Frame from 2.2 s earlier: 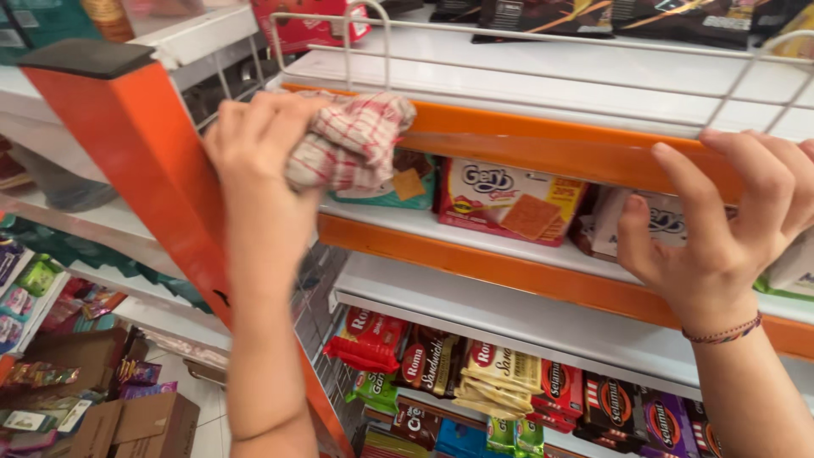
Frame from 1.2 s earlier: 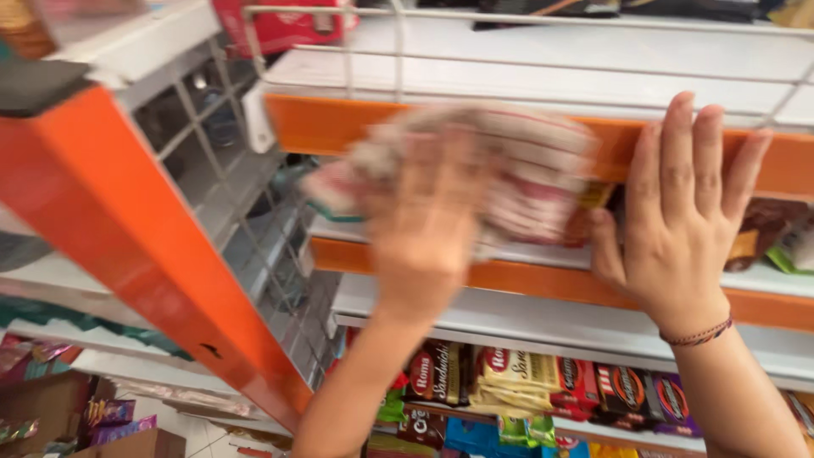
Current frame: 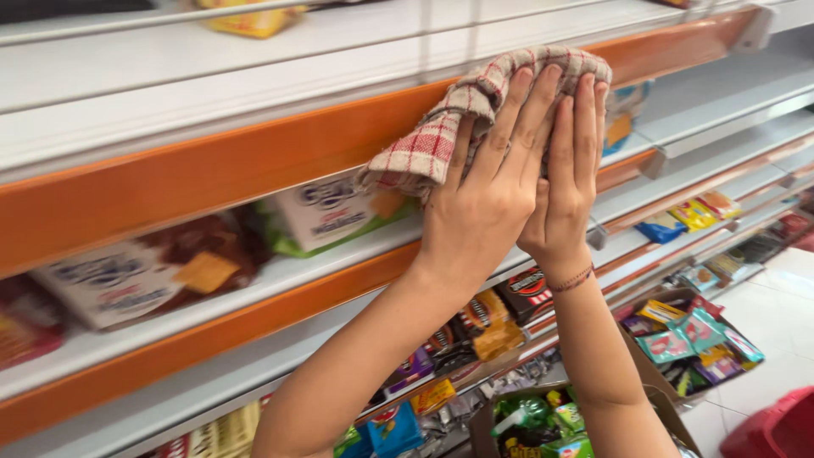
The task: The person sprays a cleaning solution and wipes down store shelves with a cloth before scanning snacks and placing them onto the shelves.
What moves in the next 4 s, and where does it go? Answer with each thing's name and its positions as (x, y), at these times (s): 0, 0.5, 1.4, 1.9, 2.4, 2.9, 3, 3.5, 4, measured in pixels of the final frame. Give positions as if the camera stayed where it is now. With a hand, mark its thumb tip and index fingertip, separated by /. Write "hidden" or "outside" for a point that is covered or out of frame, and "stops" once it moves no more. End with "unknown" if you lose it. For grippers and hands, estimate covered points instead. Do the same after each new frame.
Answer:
red checkered cloth: (490, 121) (612, 62) (782, 255) (649, 451) outside outside outside (613, 457) (570, 442)
black Chitato chip bag: hidden hidden hidden hidden outside outside outside outside (631, 456)
green Sari Gandum biscuit pack: hidden hidden hidden hidden (563, 432) (566, 414) (572, 413) (558, 415) (558, 415)
left hand: (519, 151)/(543, 88) (646, 97)/(694, 20) (694, 265)/(757, 206) (602, 417)/(611, 393) (531, 456)/(527, 422) (537, 417)/(538, 401) (544, 413)/(546, 397) outside/(595, 418) (549, 450)/(548, 413)
right hand: (538, 168)/(564, 98) (639, 95)/(709, 39) (699, 245)/(712, 208) outside/(640, 457) outside outside outside (559, 457)/(570, 446) outside/(596, 425)

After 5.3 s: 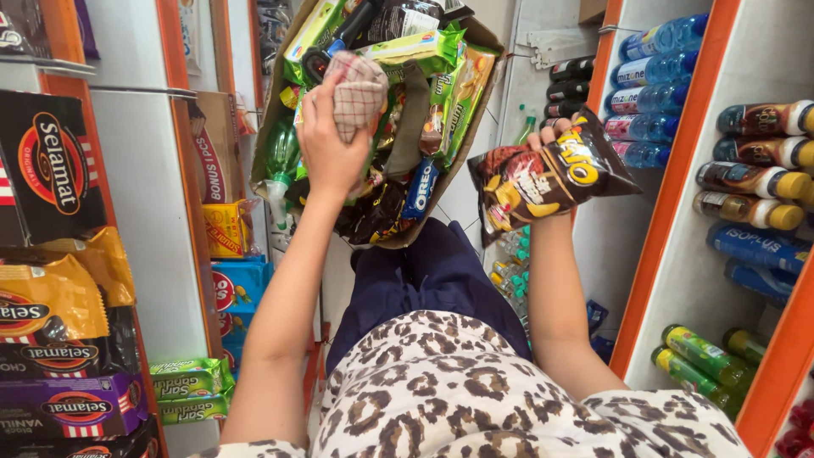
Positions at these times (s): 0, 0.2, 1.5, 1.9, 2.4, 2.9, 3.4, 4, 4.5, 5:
red checkered cloth: (356, 92) (370, 105) (366, 126) (312, 88) stops
olive green cloth: (407, 125) (407, 125) (413, 103) (396, 104) (402, 192) (336, 193) (311, 294) (164, 334) (260, 343) (212, 316)
black Chitato chip bag: (549, 176) (543, 184) (494, 170) (480, 169) (468, 169) (347, 277) (276, 217) (171, 329) (251, 278) (260, 264)
left hand: (367, 125)/(341, 76) (375, 133)/(354, 80) (423, 107)/(402, 109) (399, 123)/(386, 129) (433, 242)/(459, 192) (349, 214)/(327, 161) (347, 299)/(345, 287) (244, 322)/(193, 305) (287, 370)/(291, 342) (192, 330)/(193, 306)
right hand: (589, 142)/(576, 125) (572, 133)/(557, 120) (502, 164)/(516, 150) (497, 162)/(510, 148) (461, 182)/(439, 156) (390, 203)/(379, 166) (379, 154)/(317, 140) (298, 192)/(275, 177) (306, 210)/(279, 209) (306, 208)/(297, 200)

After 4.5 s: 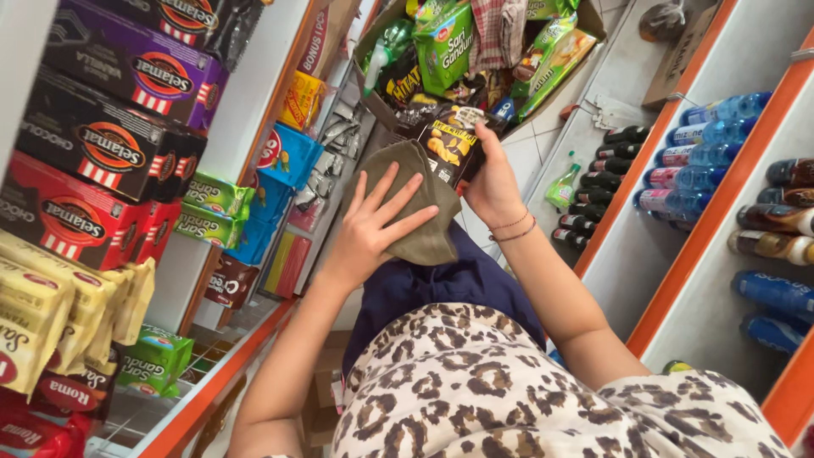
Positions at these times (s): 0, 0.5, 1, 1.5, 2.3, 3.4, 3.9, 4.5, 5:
red checkered cloth: (499, 31) (499, 31) (499, 31) (499, 31) (499, 31) (502, 68) (466, 58) (457, 161) (455, 116)
olive green cloth: (410, 204) (368, 177) (419, 99) (496, 129) (456, 137) (451, 176) stops
black Chitato chip bag: (443, 140) (440, 140) (460, 153) (485, 64) (608, 46) (544, 116) (516, 65) (516, 43) (511, 43)
left hand: (410, 243)/(438, 209) (351, 179)/(356, 164) (421, 120)/(407, 75) (509, 173)/(520, 138) (481, 142)/(472, 125) (541, 104)/(536, 56) (501, 94)/(449, 39) (430, 132)/(405, 101) (481, 168)/(506, 146)
right hand: (481, 123)/(450, 121) (470, 129)/(459, 125) (473, 153)/(455, 128) (552, 57)/(501, 69) (713, 30)/(661, 7) (567, 94)/(542, 82) (559, 62)/(521, 49) outside (607, 20)/(525, 20)

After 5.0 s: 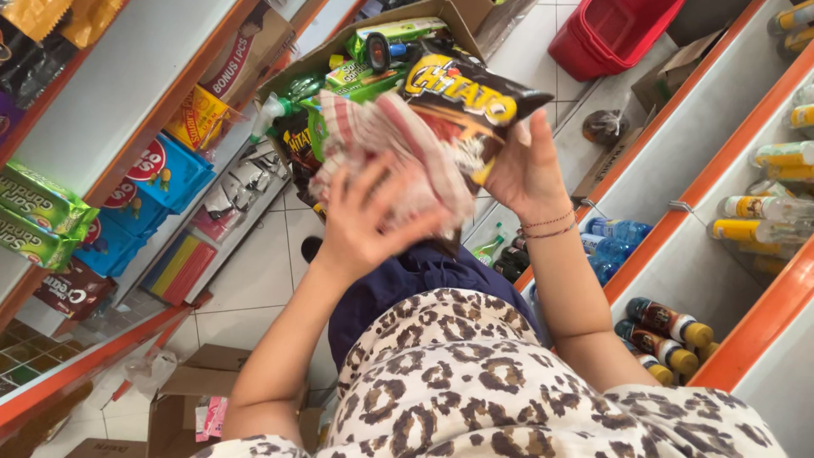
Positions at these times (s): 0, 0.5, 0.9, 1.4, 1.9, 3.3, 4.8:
red checkered cloth: (392, 165) (394, 140) (425, 160) (432, 183) (495, 169) stops
black Chitato chip bag: (460, 114) (459, 140) (465, 122) (545, 133) (592, 101) (422, 130) (386, 160)
black barcode scanner: (388, 51) (388, 51) (388, 51) (388, 51) (388, 51) (545, 57) (485, 60)
left hand: (410, 217)/(433, 205) (449, 191)/(451, 168) (464, 210)/(472, 170) (442, 220)/(457, 211) (566, 170)/(553, 120) (428, 156)/(402, 149) (404, 180)/(368, 174)
right hand: (539, 122)/(477, 98) (459, 156)/(451, 137) (496, 150)/(480, 129) (621, 129)/(577, 106) (645, 93)/(623, 84) (533, 80)/(519, 60) (491, 90)/(492, 39)

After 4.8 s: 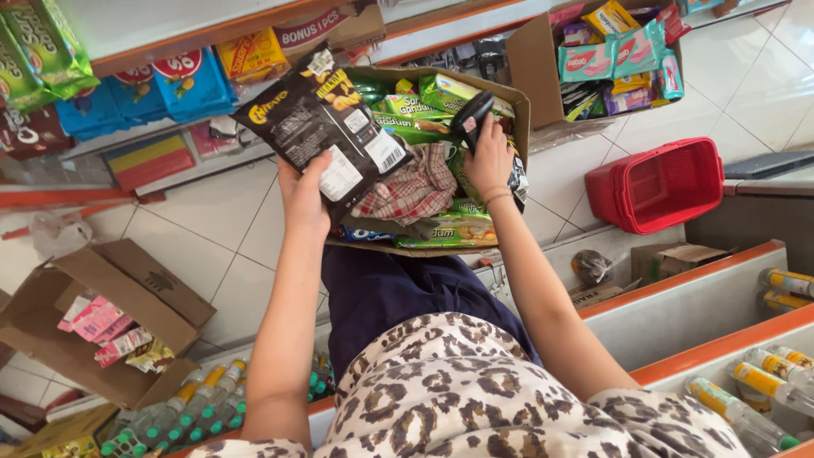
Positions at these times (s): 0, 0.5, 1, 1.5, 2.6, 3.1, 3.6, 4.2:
black Chitato chip bag: (324, 131) (318, 109) outside hidden hidden hidden hidden hidden
black barcode scanner: (473, 125) (446, 121) stops
left hand: (326, 156)/(302, 132) (340, 159)/(277, 119) outside unknown
right hand: (468, 155)/(491, 115) (393, 189)/(398, 145) (185, 57)/outside unknown

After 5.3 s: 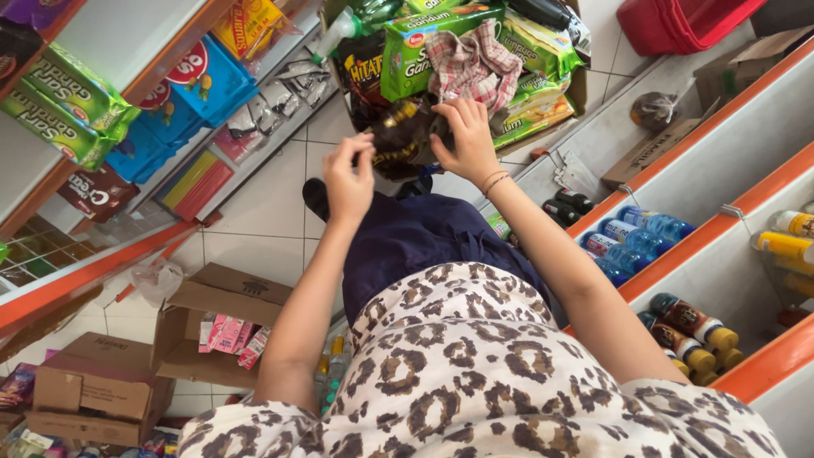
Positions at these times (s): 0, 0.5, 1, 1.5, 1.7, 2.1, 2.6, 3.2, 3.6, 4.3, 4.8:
black Chitato chip bag: (401, 132) (384, 118) (285, 153) outside hidden hidden hidden hidden hidden hidden hidden
left hand: (371, 148)/(368, 148) (347, 112)/(344, 100) (302, 122)/(292, 114) unknown
right hand: (434, 138)/(437, 111) (395, 152)/(428, 68) (322, 191)/(332, 96) (139, 213)/(122, 12) outside unknown

